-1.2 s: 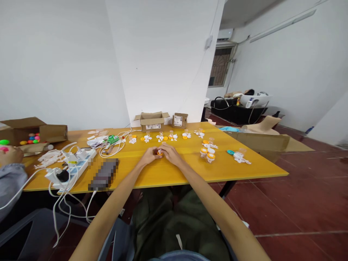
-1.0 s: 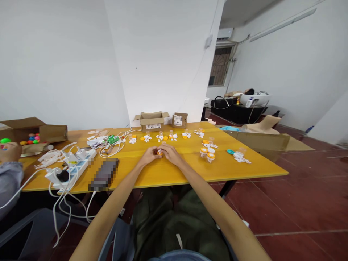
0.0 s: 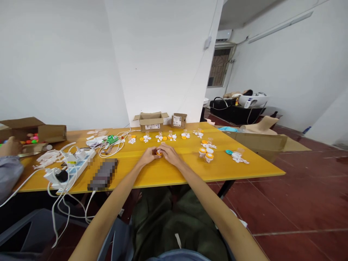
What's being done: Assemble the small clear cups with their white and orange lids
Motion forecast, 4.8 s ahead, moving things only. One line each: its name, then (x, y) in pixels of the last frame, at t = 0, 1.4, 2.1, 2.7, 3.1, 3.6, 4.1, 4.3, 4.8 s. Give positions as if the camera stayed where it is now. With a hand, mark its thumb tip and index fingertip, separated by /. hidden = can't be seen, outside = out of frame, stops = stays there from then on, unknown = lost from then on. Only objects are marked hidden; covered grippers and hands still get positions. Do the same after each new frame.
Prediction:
left hand: (162, 157)/(159, 154) (161, 151)/(159, 146) stops
right hand: (159, 151)/(154, 154) (157, 148)/(158, 149) (157, 147)/(157, 149) (157, 144)/(157, 152) (163, 149)/(157, 140) (163, 144)/(160, 141) (159, 147)/(156, 145) stops

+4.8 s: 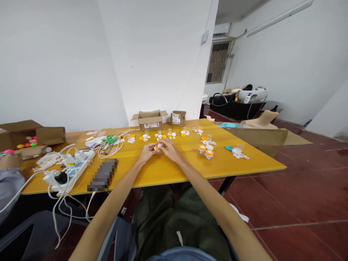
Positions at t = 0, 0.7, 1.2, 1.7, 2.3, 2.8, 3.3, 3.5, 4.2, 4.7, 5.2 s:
left hand: (161, 152)/(159, 145) (160, 148)/(158, 144) (160, 147)/(159, 144) (158, 144)/(159, 148) stops
right hand: (158, 147)/(155, 145) (158, 147)/(157, 144) (158, 148)/(157, 145) (158, 148)/(157, 145) (157, 148)/(157, 146) (157, 146)/(158, 147) (157, 146)/(159, 147) (155, 149)/(157, 148) (154, 153)/(159, 153) (155, 151)/(159, 151) (155, 152)/(157, 149)

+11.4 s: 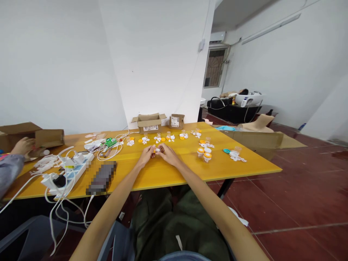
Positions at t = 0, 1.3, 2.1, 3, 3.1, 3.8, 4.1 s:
left hand: (157, 145)/(155, 152) (159, 151)/(158, 147) stops

